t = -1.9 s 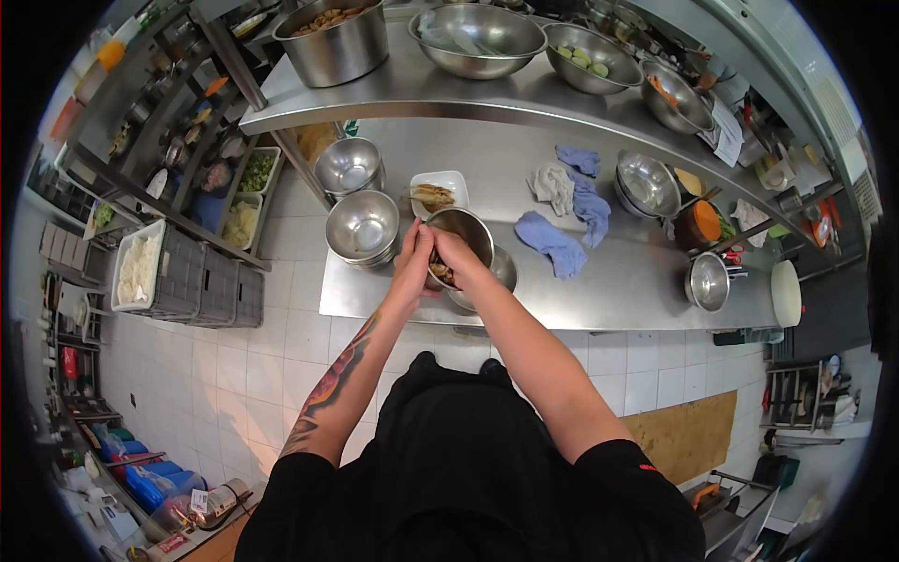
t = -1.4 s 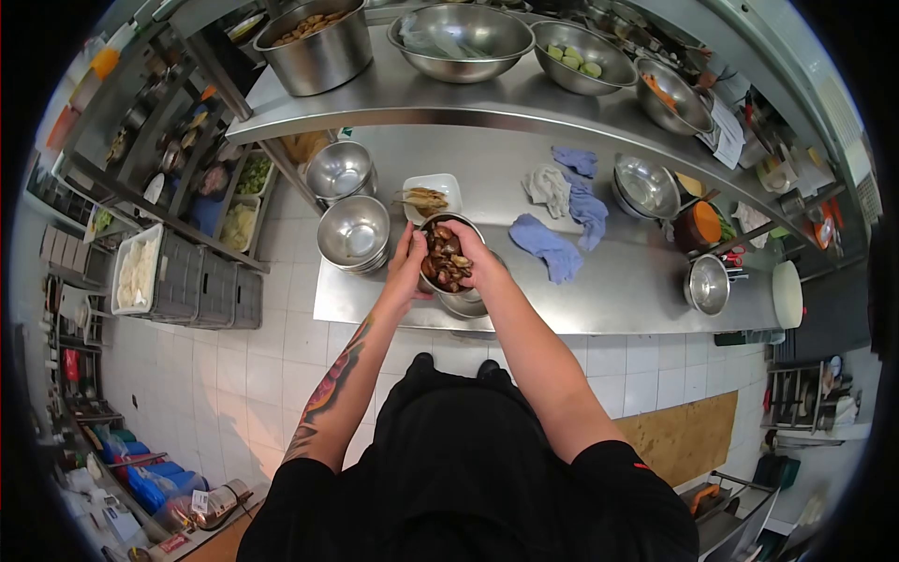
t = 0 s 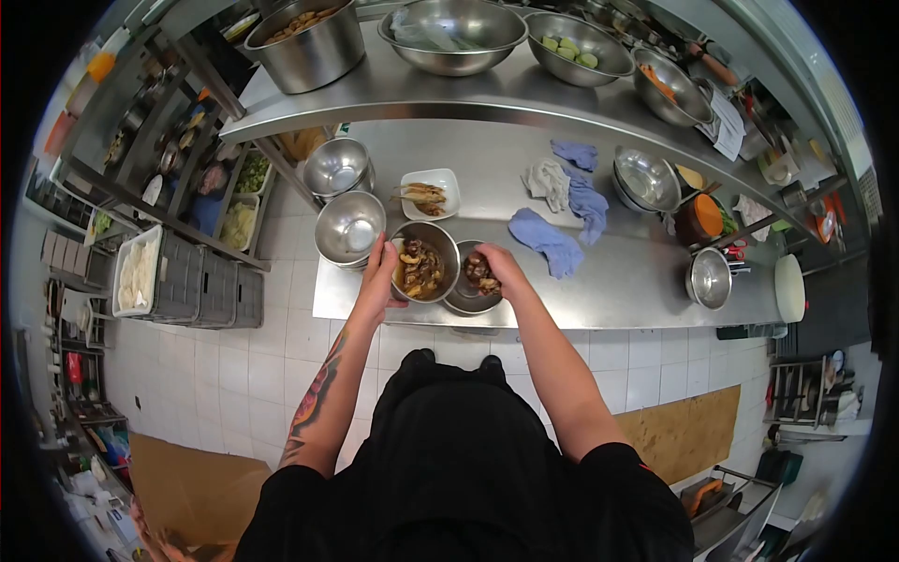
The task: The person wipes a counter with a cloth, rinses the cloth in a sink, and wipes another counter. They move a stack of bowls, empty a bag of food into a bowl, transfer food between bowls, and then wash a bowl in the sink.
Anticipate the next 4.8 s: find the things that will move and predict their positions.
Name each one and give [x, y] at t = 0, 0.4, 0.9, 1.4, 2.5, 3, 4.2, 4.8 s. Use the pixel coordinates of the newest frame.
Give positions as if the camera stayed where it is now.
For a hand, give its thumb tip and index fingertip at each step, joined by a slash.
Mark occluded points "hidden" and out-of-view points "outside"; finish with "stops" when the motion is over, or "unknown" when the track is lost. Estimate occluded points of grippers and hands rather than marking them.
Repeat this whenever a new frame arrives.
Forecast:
small stainless steel pot: hidden [423, 262] [440, 260] [440, 257] [443, 240] [447, 226] [613, 328] [722, 498]
right hand: [480, 242]/[471, 251] [477, 243]/[476, 244] [417, 274]/[418, 259] [406, 268]/[407, 271] [418, 260]/[421, 264] [432, 250]/[438, 253] [677, 367]/[669, 363] [702, 553]/[700, 551]

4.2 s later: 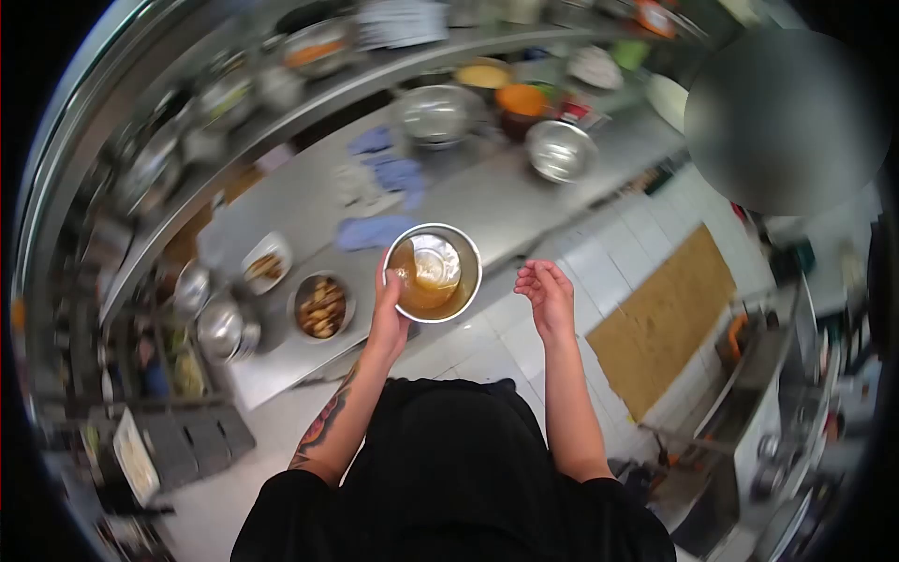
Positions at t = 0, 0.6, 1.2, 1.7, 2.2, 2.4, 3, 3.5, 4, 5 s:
small stainless steel pot: [433, 273] [738, 340] [782, 481] [761, 535] [774, 490] [796, 436] [795, 375] [797, 391] stops
left hand: [388, 269]/[398, 255] [741, 326]/[732, 326] [774, 490]/[790, 474] [751, 528]/[762, 540] [779, 483]/[775, 474] [798, 429]/[794, 424] [796, 370]/[794, 365] [802, 383]/[796, 381] [802, 388]/[792, 394] [803, 391]/[797, 387]
right hand: [539, 261]/[528, 263] [757, 404]/[754, 403] [760, 500]/[757, 505] [737, 549]/[738, 546] [704, 537]/[701, 542] [723, 525]/[722, 528] [805, 398]/[804, 396] [808, 400]/[805, 396] [795, 398]/[792, 404] [779, 428]/[779, 430]

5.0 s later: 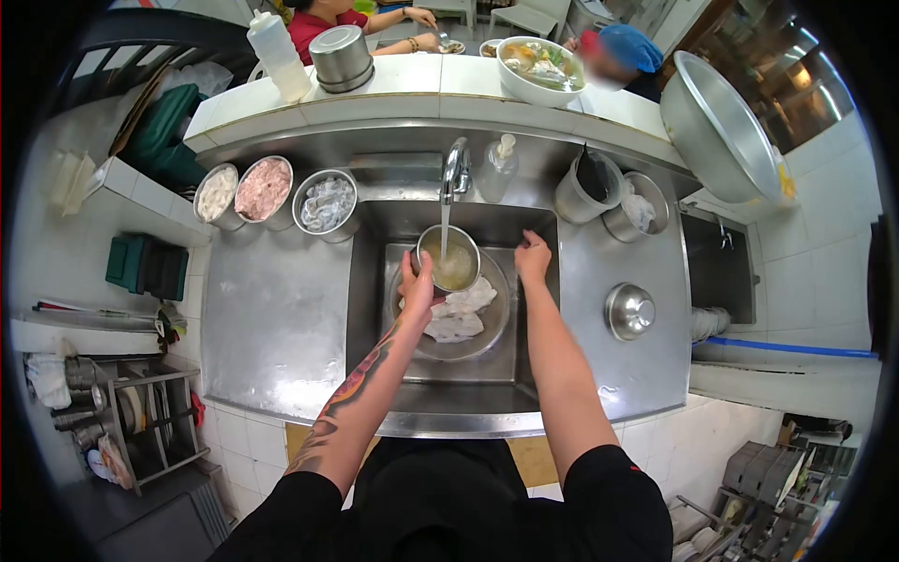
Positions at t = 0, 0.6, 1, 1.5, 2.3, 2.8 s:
small stainless steel pot: [447, 259] [447, 256] [440, 255] [438, 259] [442, 266] [491, 255]
left hand: [425, 248]/[406, 251] [415, 247]/[434, 251] [416, 254]/[436, 262] [409, 248]/[428, 252] [403, 253]/[437, 258] [465, 239]/[468, 250]
right hand: [523, 239]/[521, 232] [412, 276]/[420, 271] [432, 250]/[422, 261] [418, 275]/[416, 272] [420, 273]/[423, 270] [519, 230]/[510, 250]

